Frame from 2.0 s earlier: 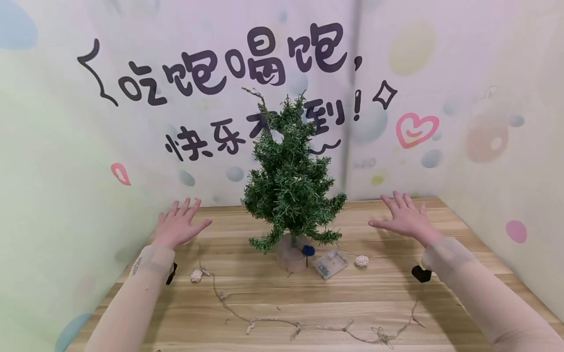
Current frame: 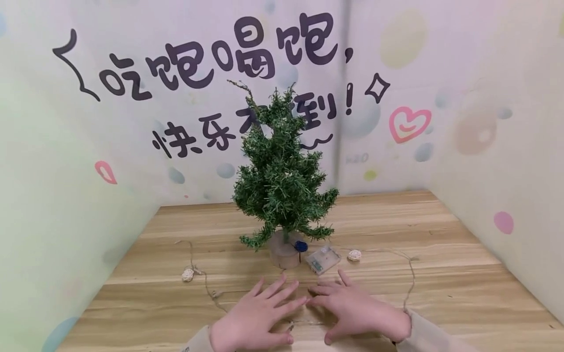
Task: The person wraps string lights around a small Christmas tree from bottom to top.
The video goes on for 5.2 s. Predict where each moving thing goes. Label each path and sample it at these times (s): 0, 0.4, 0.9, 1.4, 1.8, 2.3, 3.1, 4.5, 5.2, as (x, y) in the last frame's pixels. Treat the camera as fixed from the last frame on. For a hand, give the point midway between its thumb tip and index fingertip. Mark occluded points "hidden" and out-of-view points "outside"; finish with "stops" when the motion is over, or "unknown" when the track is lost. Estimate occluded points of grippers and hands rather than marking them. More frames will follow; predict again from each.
string lights with battery box and wicker balls: (300, 325) (300, 325) (309, 310) (298, 298) (294, 290) (281, 264) (279, 256) (253, 260) (273, 303)
left hand: (301, 317) (298, 323) (301, 314) (292, 297) (286, 285) (259, 260) (237, 244) (152, 221) (216, 268)
right hand: (314, 322) (332, 325) (318, 308) (306, 301) (303, 292) (310, 277) (312, 271) (310, 287) (311, 290)

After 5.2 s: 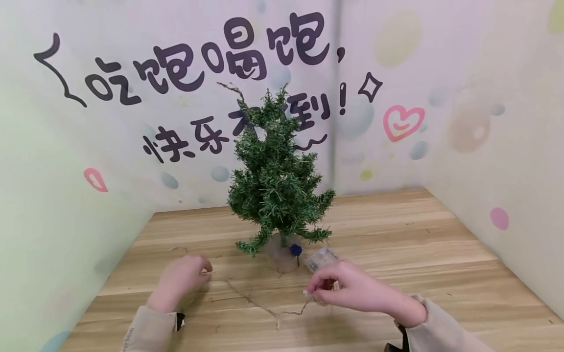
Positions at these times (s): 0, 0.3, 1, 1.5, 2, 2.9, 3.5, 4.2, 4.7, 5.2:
string lights with battery box and wicker balls: (271, 313) (273, 310) (275, 281) (259, 247) (259, 225) (271, 212) (253, 189) (248, 173) (248, 130) (265, 112)
left hand: (212, 275) (251, 280) (260, 306) (213, 281) (198, 242) (198, 224) (157, 188) (140, 157) (163, 75) (197, 37)
right hand: (310, 295) (309, 281) (298, 250) (298, 220) (303, 213) (323, 201) (311, 190) (308, 184) (299, 160) (299, 154)

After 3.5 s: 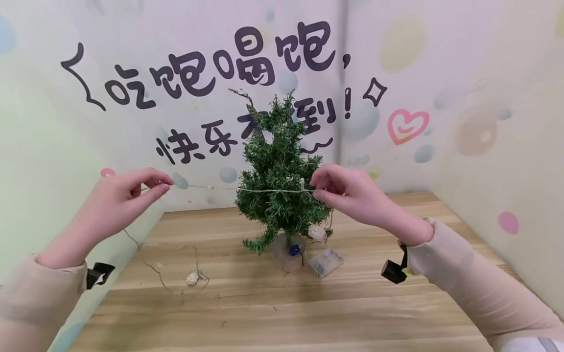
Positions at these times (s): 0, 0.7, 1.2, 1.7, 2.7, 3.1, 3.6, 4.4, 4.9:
string lights with battery box and wicker balls: (257, 190) (253, 175) (254, 134) (270, 118) (294, 103) (302, 102) (306, 109) (300, 120) (305, 121)
left hand: (170, 187) (155, 158) (177, 85) (208, 50) (251, 50) (265, 54) (273, 70) (273, 78) (264, 85)
right hand: (313, 192) (309, 186) (301, 163) (301, 158) (322, 152) (329, 151) (337, 161) (325, 174) (335, 161)

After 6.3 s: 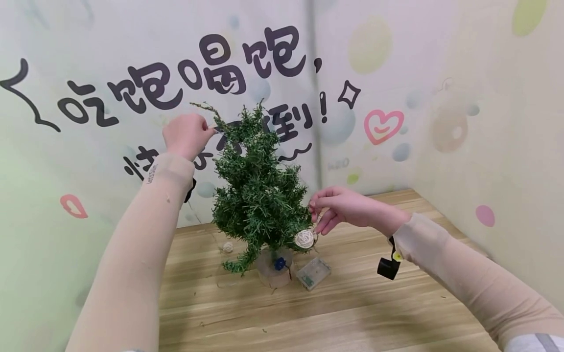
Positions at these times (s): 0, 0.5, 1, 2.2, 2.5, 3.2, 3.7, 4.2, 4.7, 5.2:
string lights with battery box and wicker balls: (273, 166) (272, 168) (276, 150) (254, 185) (251, 188) (233, 214) (218, 226) (217, 239) (223, 246) (223, 259)
left hand: (207, 133) (204, 133) (211, 95) (187, 180) (173, 184) (163, 223) (192, 247) (216, 248) (225, 249) (215, 312)
right hand: (309, 208) (311, 205) (315, 194) (303, 187) (301, 189) (322, 192) (264, 277) (205, 289) (194, 323) (208, 296)

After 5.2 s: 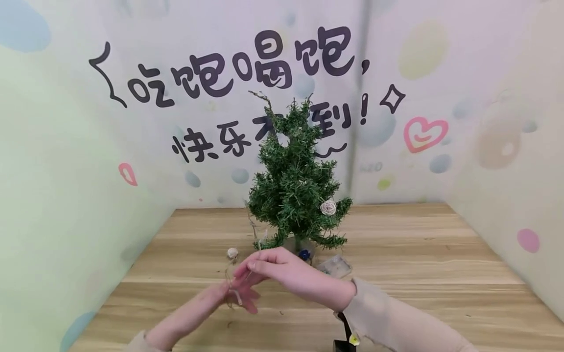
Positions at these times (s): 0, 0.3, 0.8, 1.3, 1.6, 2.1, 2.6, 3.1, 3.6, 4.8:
string lights with battery box and wicker balls: (256, 240) (264, 224) (235, 231) (262, 252) (245, 234) (260, 256) (289, 261) (289, 287) (296, 258) (303, 204)
left hand: (243, 286) (228, 310) (220, 306) (215, 311) (218, 311) (211, 313) (228, 337) (231, 333) (232, 297) (254, 204)
right hand: (241, 269) (246, 248) (219, 252) (245, 281) (231, 252) (246, 284) (272, 275) (281, 277) (313, 250) (330, 206)

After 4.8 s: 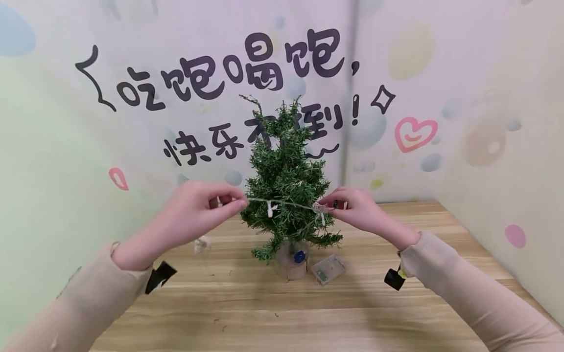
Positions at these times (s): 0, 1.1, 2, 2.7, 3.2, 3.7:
string lights with battery box and wicker balls: (295, 205) (305, 203) (298, 159) (303, 131) (304, 104) (307, 95)
left hand: (246, 206) (277, 188) (247, 200) (216, 124) (211, 58) (235, 53)
right hand: (323, 207) (287, 187) (313, 155) (324, 133) (327, 117) (327, 120)

